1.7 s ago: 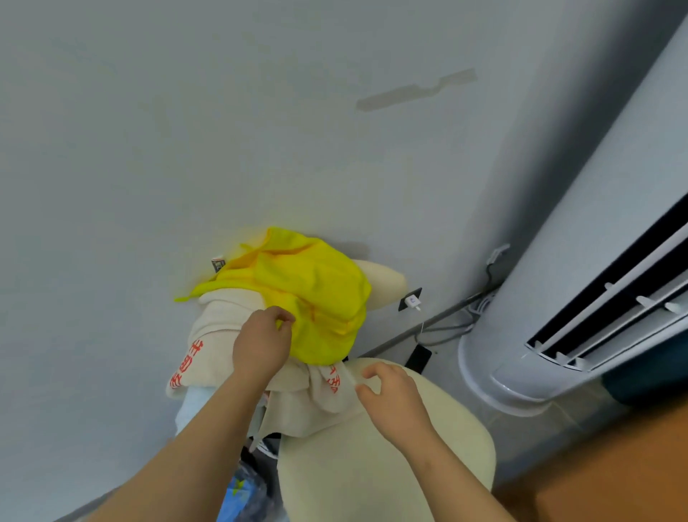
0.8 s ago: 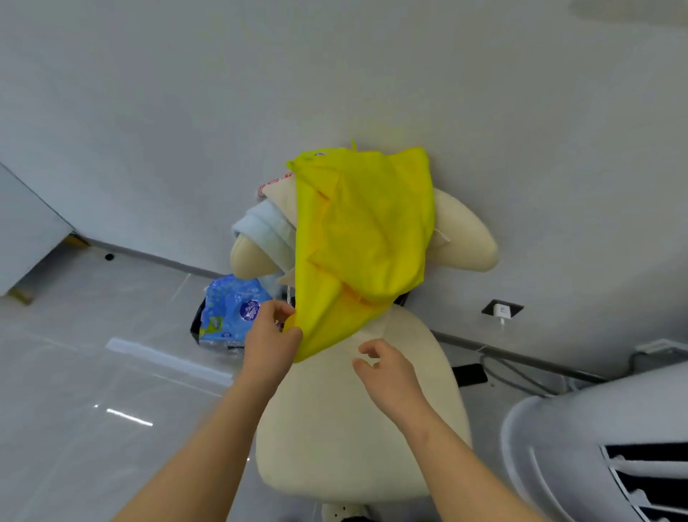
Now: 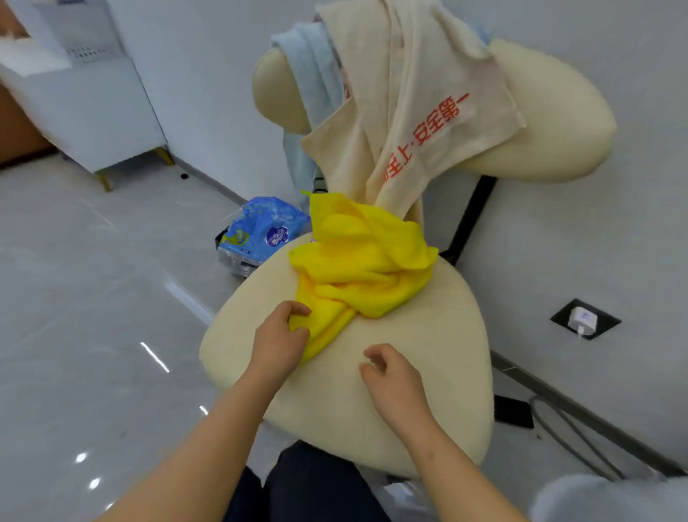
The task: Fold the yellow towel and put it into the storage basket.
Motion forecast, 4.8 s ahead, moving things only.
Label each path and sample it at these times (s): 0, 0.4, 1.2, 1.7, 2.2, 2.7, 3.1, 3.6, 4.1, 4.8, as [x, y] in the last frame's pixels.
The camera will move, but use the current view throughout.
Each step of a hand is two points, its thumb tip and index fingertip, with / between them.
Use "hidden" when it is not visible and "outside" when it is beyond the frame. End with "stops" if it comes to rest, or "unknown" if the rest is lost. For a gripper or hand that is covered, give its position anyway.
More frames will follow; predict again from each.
yellow towel: [363, 256] [374, 288] [380, 235] [385, 270] [390, 272] [384, 255] [420, 209] [367, 338] [384, 324] [363, 406]
yellow towel: [323, 310] [355, 373] [355, 322] [355, 288] stops
left hand: [299, 329]/[311, 311] [320, 374]/[320, 353] [302, 230]/[292, 215] [357, 295]/[368, 250] [352, 283]/[353, 280] [325, 223]/[330, 217] [318, 122]/[328, 114] [346, 338]/[325, 298] [323, 336]/[333, 309] [318, 343]/[305, 312]
right hand: [362, 362]/[361, 348] [388, 386]/[382, 367] [451, 221]/[446, 226] [414, 265]/[421, 284] [389, 308]/[408, 291] [415, 226]/[406, 215] [493, 155]/[506, 133] [405, 344]/[402, 322] [434, 340]/[420, 312] [419, 333]/[424, 317]

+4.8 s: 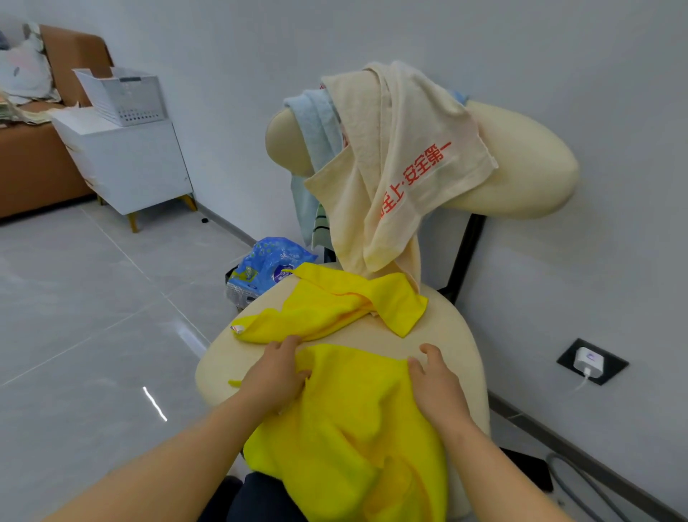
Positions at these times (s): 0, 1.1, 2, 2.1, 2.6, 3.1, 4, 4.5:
yellow towel: [349, 428] [349, 355] [349, 393] [348, 390] [346, 390] [348, 396] [344, 389] [343, 389]
left hand: [310, 366]/[300, 336] [309, 281]/[308, 251] [315, 412]/[307, 388] [311, 400]/[308, 380] [314, 399]/[310, 378] [284, 368]/[285, 371] [262, 376]/[243, 353] [257, 401]/[235, 392]
right hand: [410, 358]/[416, 344] [400, 311]/[420, 285] [373, 425]/[378, 425] [374, 415]/[382, 417] [376, 373]/[385, 363] [438, 414]/[430, 419] [436, 411]/[448, 394] [444, 444]/[463, 441]

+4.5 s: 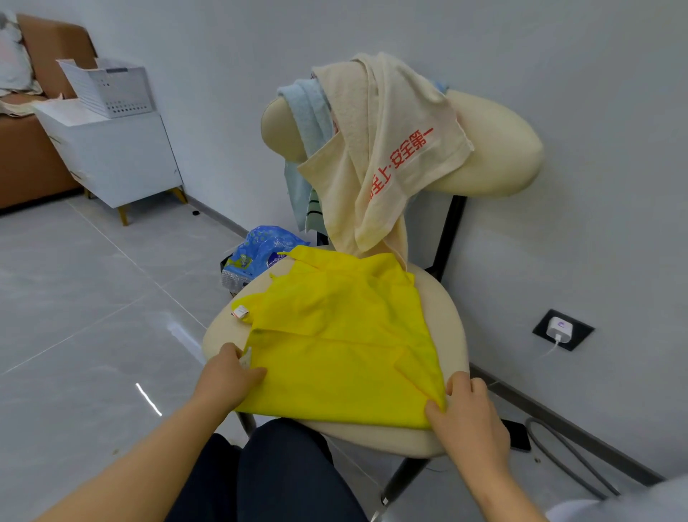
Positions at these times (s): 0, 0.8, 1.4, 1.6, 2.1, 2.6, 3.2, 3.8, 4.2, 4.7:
yellow towel: [340, 350] [341, 349] [341, 343] [341, 341] [342, 355] [344, 385] [350, 361] [348, 362] [350, 368] [352, 356]
left hand: [261, 364]/[241, 358] [245, 361]/[243, 367] [247, 352]/[245, 358] [245, 355]/[244, 361] [263, 352]/[265, 356] [264, 376]/[254, 376] [274, 287]/[277, 291] [292, 286]/[287, 289] [285, 304]/[284, 309] [282, 303]/[277, 307]
right hand: [429, 391]/[445, 388] [442, 372]/[447, 388] [457, 373]/[455, 367] [457, 367]/[450, 363] [425, 386]/[416, 375] [424, 401]/[429, 404] [440, 315]/[433, 321] [422, 332]/[420, 330] [429, 338]/[427, 335] [423, 327]/[424, 334]

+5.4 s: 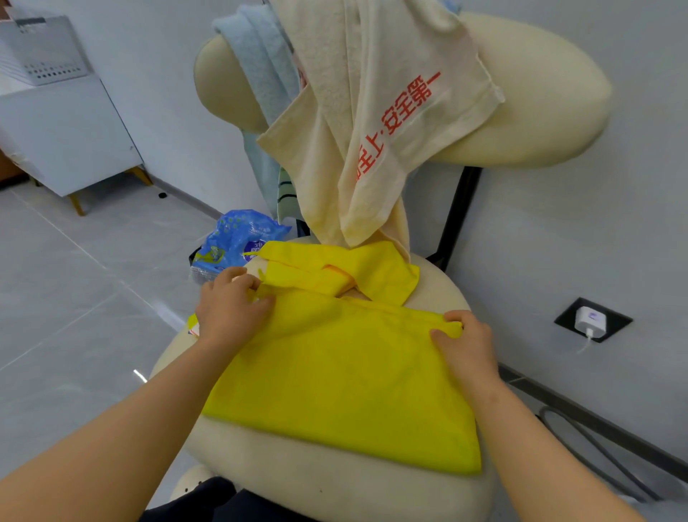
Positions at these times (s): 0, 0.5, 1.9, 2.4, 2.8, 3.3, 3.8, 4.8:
yellow towel: [346, 375] [345, 373] [365, 360] [384, 401] [388, 406] [356, 431] [349, 404] [353, 397]
left hand: [267, 292]/[260, 288] [275, 277]/[273, 276] [183, 283]/[167, 280] [172, 305]/[142, 319] [160, 289]/[136, 298] [241, 340]/[235, 339] [253, 299]/[245, 299] [366, 413]/[346, 348]
right hand: [433, 329]/[440, 316] [429, 324]/[440, 308] [551, 268]/[533, 281] [583, 278]/[586, 292] [592, 281]/[606, 290] [460, 342]/[460, 344] [445, 313]/[444, 316] [451, 379]/[463, 379]

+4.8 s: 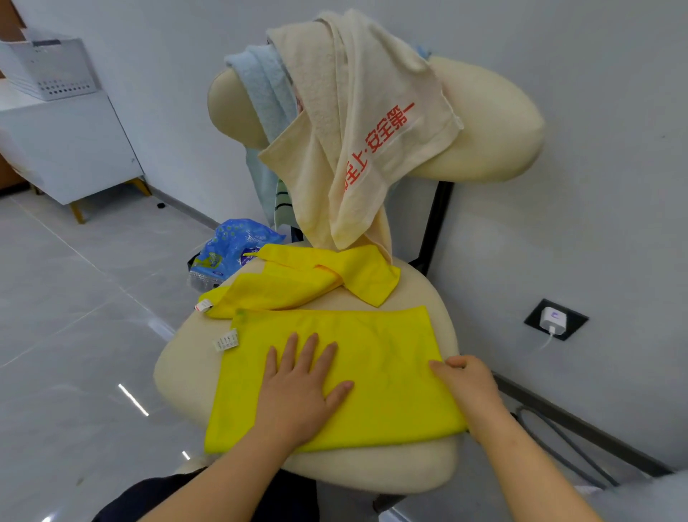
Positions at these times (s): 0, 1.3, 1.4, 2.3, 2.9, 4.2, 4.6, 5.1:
yellow towel: [339, 377] [327, 376] [328, 376] [312, 381] [348, 377] [354, 363] [363, 385] [355, 368]
left hand: [348, 381]/[334, 336] [296, 346]/[294, 323] [303, 356]/[307, 338] [264, 383]/[274, 361] [304, 373]/[309, 356] [327, 431]/[321, 391] [317, 403]/[323, 387] [318, 353]/[323, 353]
right hand: [425, 362]/[436, 364] [367, 342]/[366, 359] [375, 347]/[372, 358] [382, 351]/[379, 358] [377, 354]/[389, 362] [384, 395]/[379, 405] [397, 479]/[390, 395] [389, 389]/[388, 392]

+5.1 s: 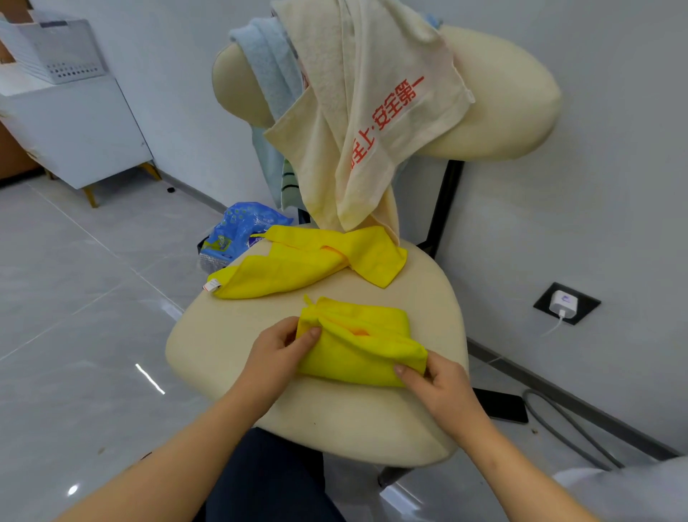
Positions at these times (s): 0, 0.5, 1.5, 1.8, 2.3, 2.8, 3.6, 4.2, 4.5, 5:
yellow towel: [360, 344] [364, 340] [363, 340] [359, 345] [332, 409] [299, 396] [132, 174] outside outside outside
left hand: [323, 329]/[328, 330] [323, 302]/[313, 316] [351, 322]/[352, 296] [351, 331]/[346, 299] [343, 433]/[318, 382] [265, 356]/[265, 335] [72, 143]/[85, 171] outside outside outside
right hand: [393, 365]/[393, 369] [412, 321]/[411, 350] [379, 322]/[385, 302] [375, 329]/[385, 307] [353, 379]/[352, 332] [351, 348]/[357, 331] [198, 145]/[199, 136] outside/[31, 6] outside outside

